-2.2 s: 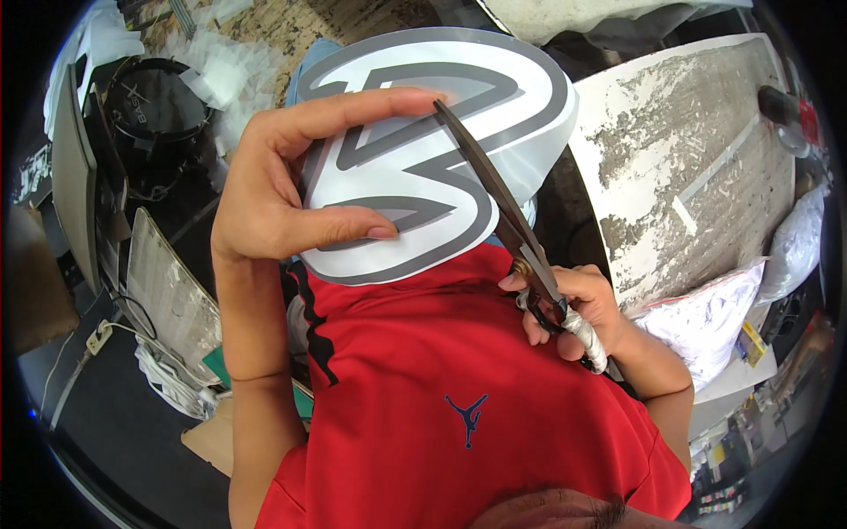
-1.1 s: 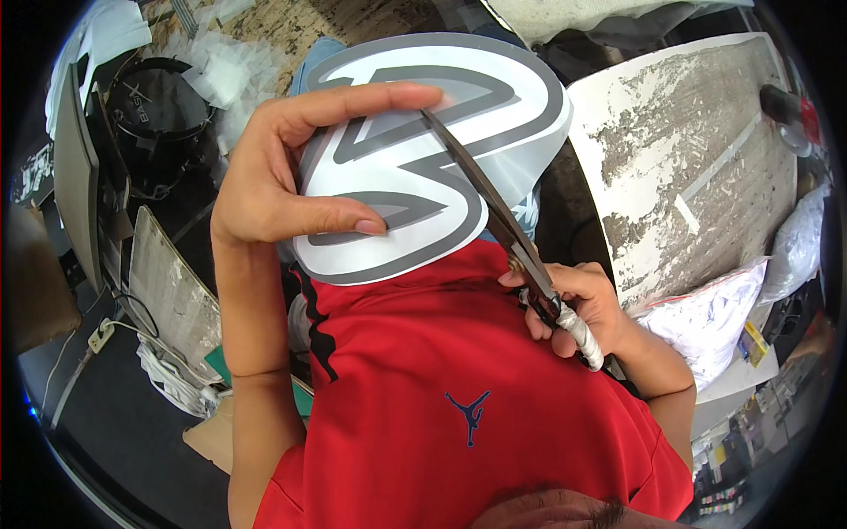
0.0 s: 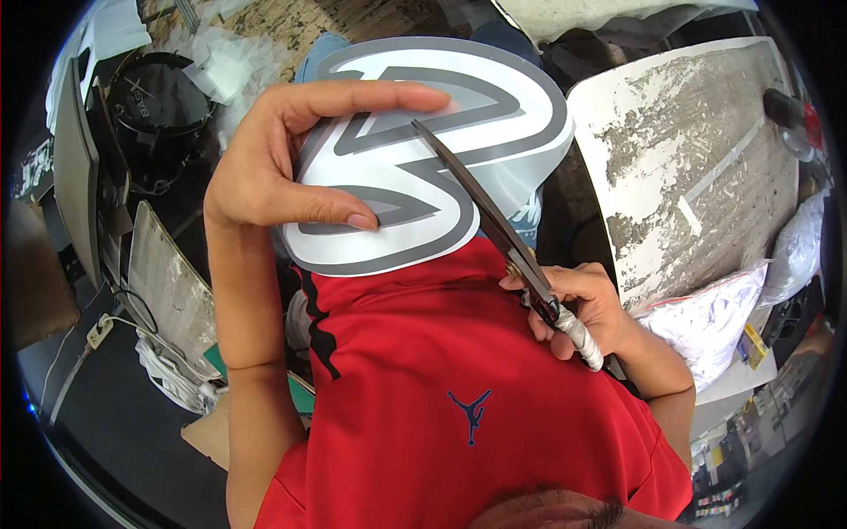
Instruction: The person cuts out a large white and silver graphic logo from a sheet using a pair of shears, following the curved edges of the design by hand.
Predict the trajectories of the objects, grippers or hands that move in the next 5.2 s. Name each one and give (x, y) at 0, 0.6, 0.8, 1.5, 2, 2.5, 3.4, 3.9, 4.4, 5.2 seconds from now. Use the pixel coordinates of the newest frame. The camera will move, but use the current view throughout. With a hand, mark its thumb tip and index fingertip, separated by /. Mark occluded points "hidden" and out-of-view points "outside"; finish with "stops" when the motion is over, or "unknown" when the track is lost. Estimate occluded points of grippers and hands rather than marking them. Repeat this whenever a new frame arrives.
white and silver logo sheet: (421, 157) (417, 159) (418, 158) (420, 161) (418, 162) (414, 164) (410, 170) (406, 171) (406, 171) (414, 196)
large shears with white-wrapped handle: (517, 251) (515, 253) (517, 253) (516, 254) (514, 255) (513, 255) (509, 257) (507, 258) (507, 259) (512, 272)
left hand: (368, 224)/(430, 101) (358, 240)/(422, 104) (359, 237)/(423, 104) (363, 237)/(428, 106) (363, 239)/(432, 110) (362, 240)/(433, 113) (360, 233)/(440, 127) (355, 234)/(438, 129) (354, 234)/(439, 128) (363, 275)/(451, 148)
right hand: (542, 361)/(510, 269) (539, 360)/(508, 272) (540, 359)/(509, 273) (539, 360)/(510, 273) (539, 359)/(508, 272) (536, 358)/(508, 273) (536, 358)/(506, 274) (533, 357)/(506, 273) (532, 354)/(506, 274) (554, 374)/(506, 289)

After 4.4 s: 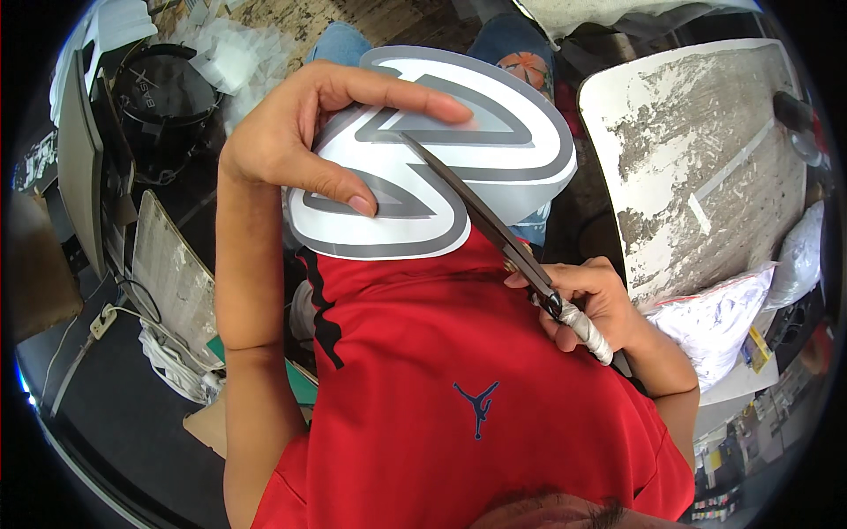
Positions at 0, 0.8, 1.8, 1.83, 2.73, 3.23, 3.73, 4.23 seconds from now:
white and silver logo sheet: (417, 159) (425, 184) (427, 189) (427, 188) (428, 190) stops
left hand: (362, 222)/(452, 116) (371, 265)/(464, 137) stops
right hand: (540, 349)/(516, 267) (563, 370)/(515, 282) (572, 382)/(515, 284) (572, 381)/(515, 284) (565, 374)/(517, 279) stops

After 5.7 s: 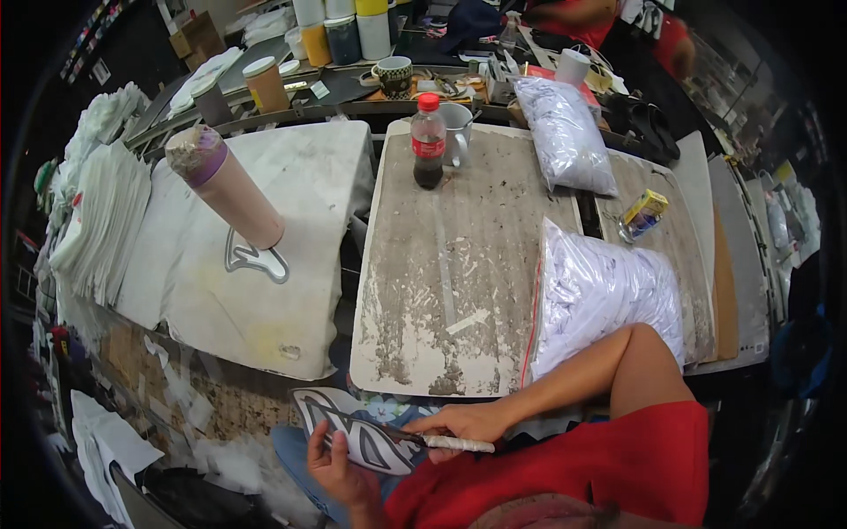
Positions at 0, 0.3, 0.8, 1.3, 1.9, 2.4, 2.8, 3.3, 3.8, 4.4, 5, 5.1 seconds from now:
white and silver logo sheet: (357, 431) (350, 409) (338, 418) (366, 411) (355, 419) (357, 423) (357, 422) (363, 423) (364, 429) (330, 427) (339, 415) (338, 414)
large shears with white-wrapped handle: (423, 439) (440, 420) (428, 414) (382, 367) (379, 362) (380, 363) (378, 362) (385, 365) (399, 368) (414, 412) stops
left hand: (335, 434)/(322, 418) (344, 425)/(315, 408) (346, 432)/(308, 421) (362, 428)/(330, 419) (356, 437)/(333, 412) (364, 443)/(337, 417) (364, 444)/(337, 418) (371, 446)/(345, 421) (368, 449)/(347, 427) (367, 441)/(342, 432) (364, 435)/(346, 421) (364, 436)/(346, 420)
right hand: (434, 454)/(392, 434) (451, 436)/(407, 419) (463, 440)/(411, 428) (457, 431)/(418, 421) (473, 441)/(449, 438) (464, 430)/(454, 440) (456, 430)/(449, 440) (446, 432)/(432, 438) (463, 442)/(432, 430) (464, 465)/(409, 417) (468, 461)/(416, 420) (467, 462)/(415, 420)

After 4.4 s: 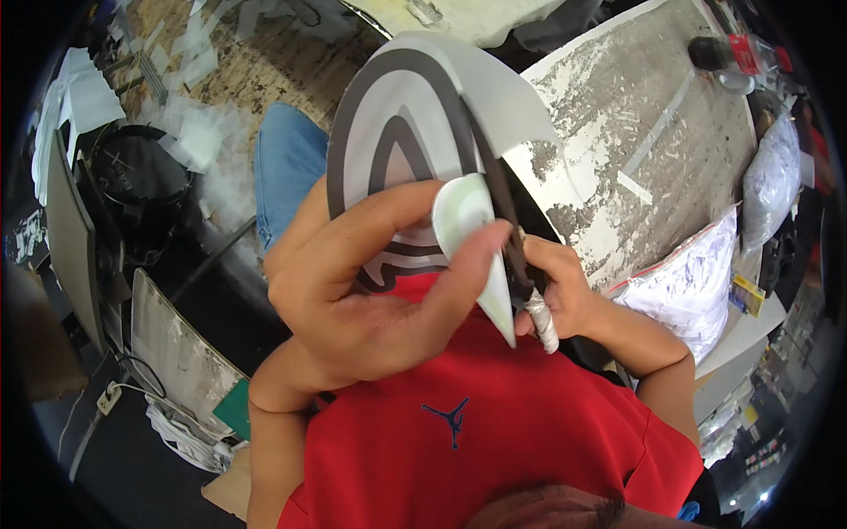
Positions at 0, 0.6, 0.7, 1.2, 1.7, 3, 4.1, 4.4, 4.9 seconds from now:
white and silver logo sheet: (430, 165) (454, 155) (453, 153) (452, 181) (446, 183) (445, 183) (451, 177) stops
large shears with white-wrapped handle: (507, 225) (518, 222) (514, 222) (513, 215) (508, 212) (509, 211) (512, 203) stops
left hand: (470, 237)/(453, 194) (465, 220)/(458, 174) (466, 222)/(457, 172) (469, 214)/(458, 162) (463, 215)/(452, 162) (465, 210)/(456, 155) (473, 202)/(461, 150) stops
right hand: (501, 340)/(492, 224) (519, 346)/(496, 234) (516, 346)/(495, 233) (504, 342)/(491, 227) (501, 335)/(489, 228) (508, 341)/(488, 227) (502, 310)/(490, 222) stops

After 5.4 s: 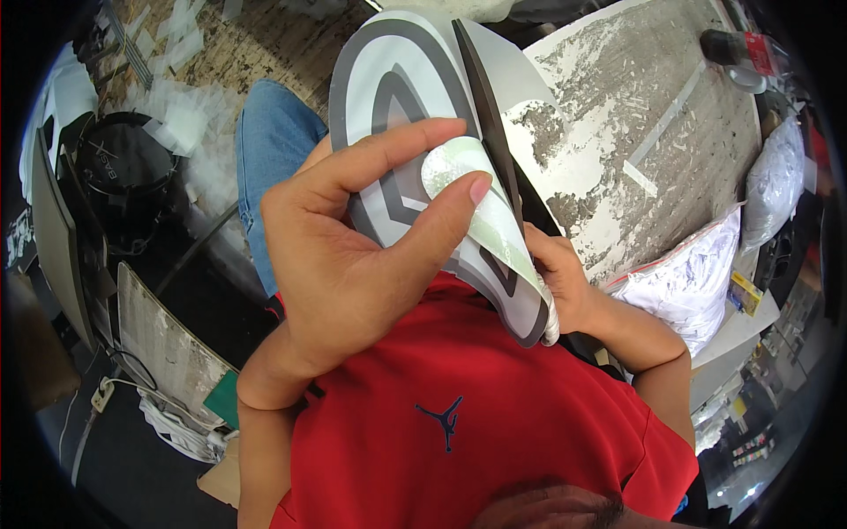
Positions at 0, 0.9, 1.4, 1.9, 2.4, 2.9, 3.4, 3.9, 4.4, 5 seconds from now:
white and silver logo sheet: (442, 165) (442, 167) (444, 165) (448, 168) (448, 168) (447, 169) (447, 169) (447, 170) (453, 169) (468, 175)
large shears with white-wrapped handle: (508, 189) (510, 190) (506, 186) (517, 187) (515, 187) (516, 186) (514, 187) (514, 187) (513, 180) (486, 110)
left hand: (466, 194)/(458, 132) (468, 199)/(460, 136) (466, 206)/(452, 119) (459, 211)/(431, 90) (467, 221)/(429, 81) (465, 220)/(426, 82) unknown
right hand: (495, 303)/(485, 210) (491, 304)/(484, 210) (498, 280)/(480, 212) (501, 311)/(488, 207) (492, 314)/(484, 215) (497, 305)/(487, 213) (496, 304)/(487, 213) (495, 297)/(486, 214) stops

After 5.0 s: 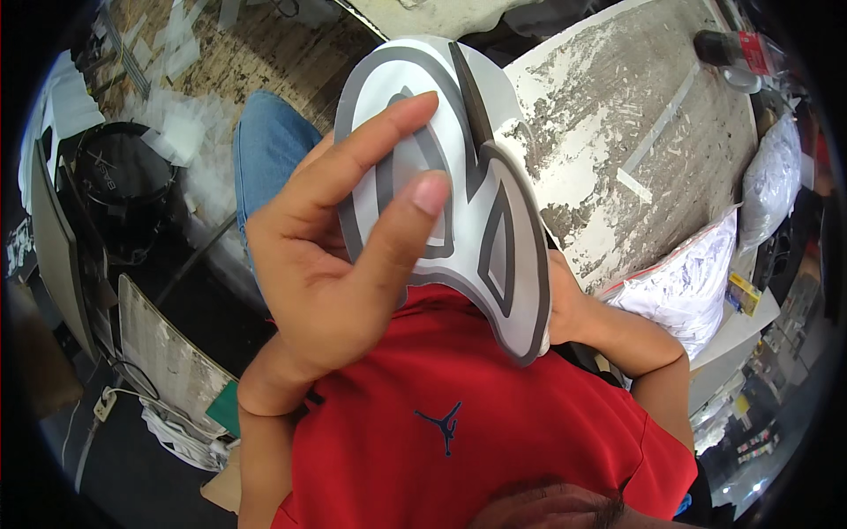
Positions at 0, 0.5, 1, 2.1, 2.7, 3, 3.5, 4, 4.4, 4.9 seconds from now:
white and silver logo sheet: (457, 194) (461, 192) (464, 196) hidden hidden hidden (472, 189) (469, 189) (477, 192) (478, 196)
large shears with white-wrapped handle: (478, 122) (510, 139) (520, 139) (513, 136) (511, 143) (506, 145) (497, 150) (481, 149) (472, 150) (468, 150)
left hand: (443, 210)/(415, 103) (464, 225)/(419, 111) (466, 230)/(421, 115) unknown
right hand: (488, 306)/(474, 226) (491, 309)/(473, 243) (489, 319)/(479, 234) (491, 305)/(477, 248) (489, 308)/(478, 259) (489, 309)/(478, 264) (488, 309)/(477, 269) (489, 316)/(482, 266) (482, 311)/(476, 271) (482, 309)/(475, 260)

